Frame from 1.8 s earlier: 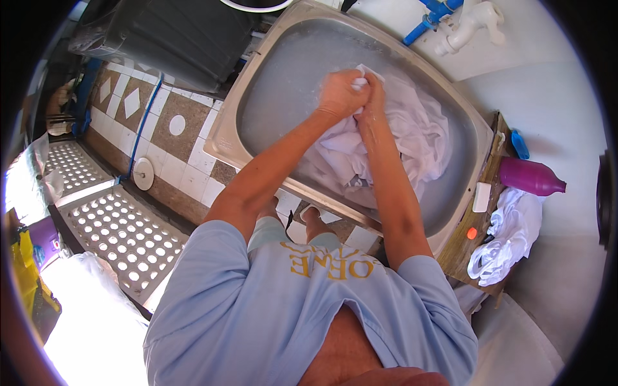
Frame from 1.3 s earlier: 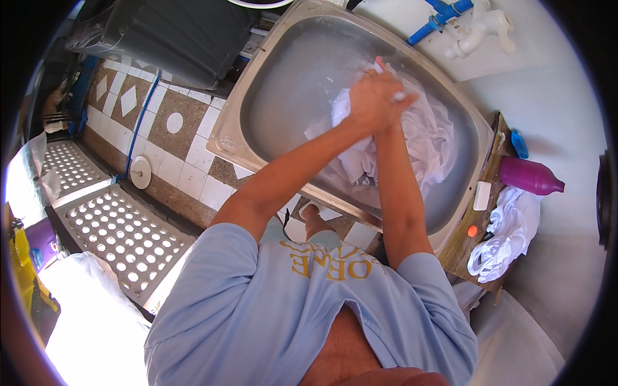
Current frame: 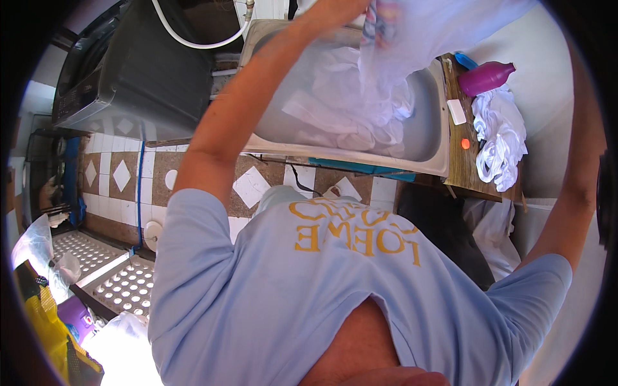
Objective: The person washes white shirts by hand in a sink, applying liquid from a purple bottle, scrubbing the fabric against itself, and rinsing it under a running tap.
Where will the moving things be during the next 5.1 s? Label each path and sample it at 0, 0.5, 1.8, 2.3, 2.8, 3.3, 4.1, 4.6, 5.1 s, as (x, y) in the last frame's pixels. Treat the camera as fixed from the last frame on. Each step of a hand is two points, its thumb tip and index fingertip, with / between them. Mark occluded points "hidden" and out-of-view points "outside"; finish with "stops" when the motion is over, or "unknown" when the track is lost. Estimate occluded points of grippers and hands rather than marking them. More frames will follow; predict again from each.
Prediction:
white T-shirt with colorful logo: (410, 34) (382, 24) (328, 84) (329, 98) (328, 96) (326, 88) (342, 69) (374, 48) (380, 62)
left hand: outside/(379, 8) outside (273, 67)/(269, 64) (303, 75)/(293, 66) (336, 64)/(330, 67) (314, 58)/(306, 59) (285, 4)/(283, 9) outside unknown

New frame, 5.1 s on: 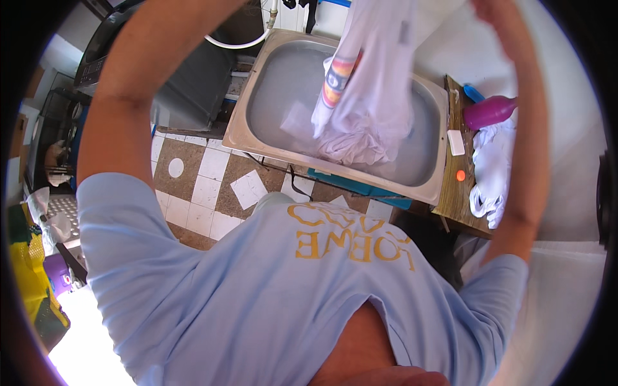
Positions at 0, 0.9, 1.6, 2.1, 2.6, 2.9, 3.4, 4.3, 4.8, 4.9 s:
white T-shirt with colorful logo: (369, 82) (356, 67) (338, 87) (328, 99) (324, 89) (334, 96) (334, 98) (323, 107) (327, 98) (340, 71)
right hand: outside (450, 21)/(433, 16) unknown

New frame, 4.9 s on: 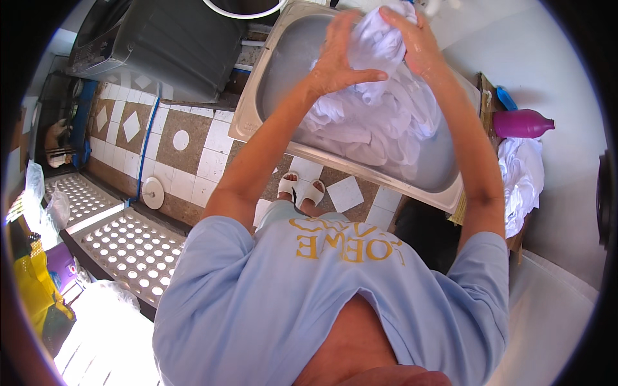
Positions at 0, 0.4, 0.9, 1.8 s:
white T-shirt with colorful logo: (372, 58) (402, 44) (371, 69) (389, 79)
left hand: (377, 78)/(358, 22) (363, 59)/(350, 36) (417, 36)/(429, 7) (389, 69)/(381, 43)
right hand: (384, 13)/(379, 6) (530, 25)/(523, 15) (380, 49)/(423, 19) (397, 83)/(369, 65)

